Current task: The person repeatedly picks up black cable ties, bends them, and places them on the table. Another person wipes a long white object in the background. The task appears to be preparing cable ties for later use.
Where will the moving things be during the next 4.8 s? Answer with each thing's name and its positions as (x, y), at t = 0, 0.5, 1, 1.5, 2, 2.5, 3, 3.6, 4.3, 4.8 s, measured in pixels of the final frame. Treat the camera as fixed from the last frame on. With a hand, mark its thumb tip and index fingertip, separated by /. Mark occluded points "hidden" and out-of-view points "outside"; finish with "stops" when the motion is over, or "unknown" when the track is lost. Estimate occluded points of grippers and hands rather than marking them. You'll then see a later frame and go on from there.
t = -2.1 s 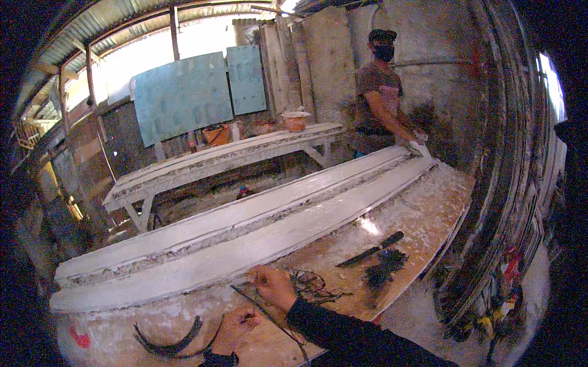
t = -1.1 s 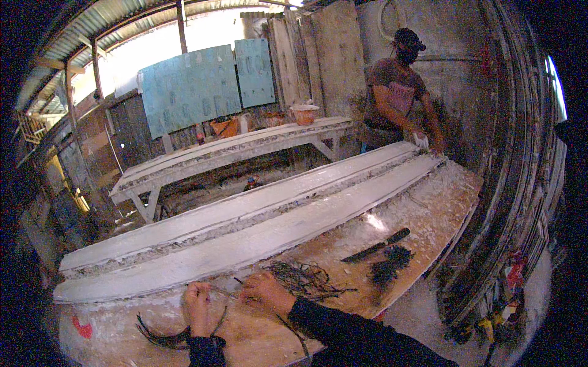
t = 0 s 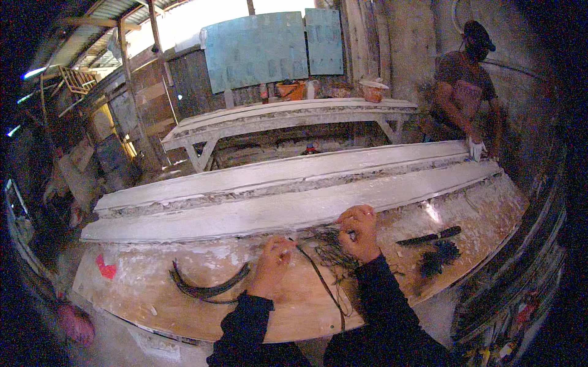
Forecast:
black cable tie strip: (324, 283) (324, 283) (310, 257) (290, 234) (295, 230) (288, 218) (289, 234) stops
left hand: (289, 254)/(294, 244) (308, 266)/(312, 259) (275, 242)/(277, 239) (245, 234)/(244, 232) (259, 242)/(257, 239) (282, 249)/(280, 248) (299, 255)/(299, 253) (300, 258)/(298, 250) (301, 260)/(301, 252) (300, 262)/(300, 246)
right hand: (343, 231)/(345, 232) (341, 227)/(345, 227) (303, 255)/(300, 255) (323, 235)/(322, 243) (347, 227)/(342, 226) (309, 248)/(310, 244) (303, 252)/(305, 250) (304, 253)/(307, 250) (303, 255)/(305, 253) (302, 253)/(307, 239)

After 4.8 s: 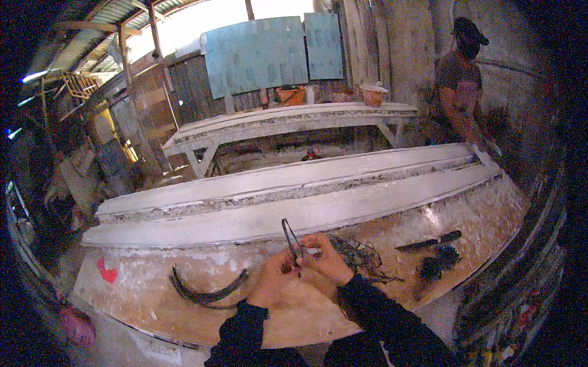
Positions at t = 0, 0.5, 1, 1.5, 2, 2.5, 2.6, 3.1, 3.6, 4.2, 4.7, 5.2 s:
black cable tie strip: (291, 241) (300, 243) (297, 244) (304, 246) (313, 253) (310, 252) (306, 246) (275, 235) (278, 236) (276, 236) (272, 243) (259, 247)
left hand: (298, 269)/(298, 253) (296, 271)/(297, 255) (276, 257)/(278, 247) (283, 261)/(286, 251) (299, 274)/(302, 262) (298, 275)/(298, 267) (293, 272)/(291, 265) (285, 259)/(284, 251) (287, 259)/(286, 249) (285, 257)/(287, 254) (285, 259)/(291, 254) (285, 260)/(287, 259)
right hand: (300, 260)/(305, 245) (316, 241)/(319, 242) (316, 241)/(321, 241) (328, 236)/(333, 237) (331, 236)/(333, 234) (323, 238)/(324, 229) (317, 239)/(320, 226) (300, 262)/(294, 257) stops

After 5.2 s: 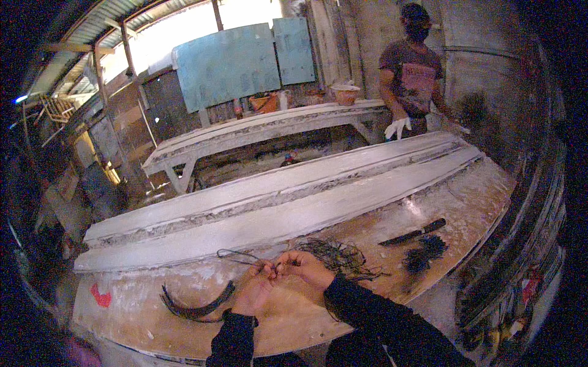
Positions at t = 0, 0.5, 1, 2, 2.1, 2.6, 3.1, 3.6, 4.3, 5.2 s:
black cable tie strip: (241, 258) (242, 267) (259, 254) (249, 244) (250, 243) (239, 259) (243, 272) (248, 269) (264, 238) (290, 248)

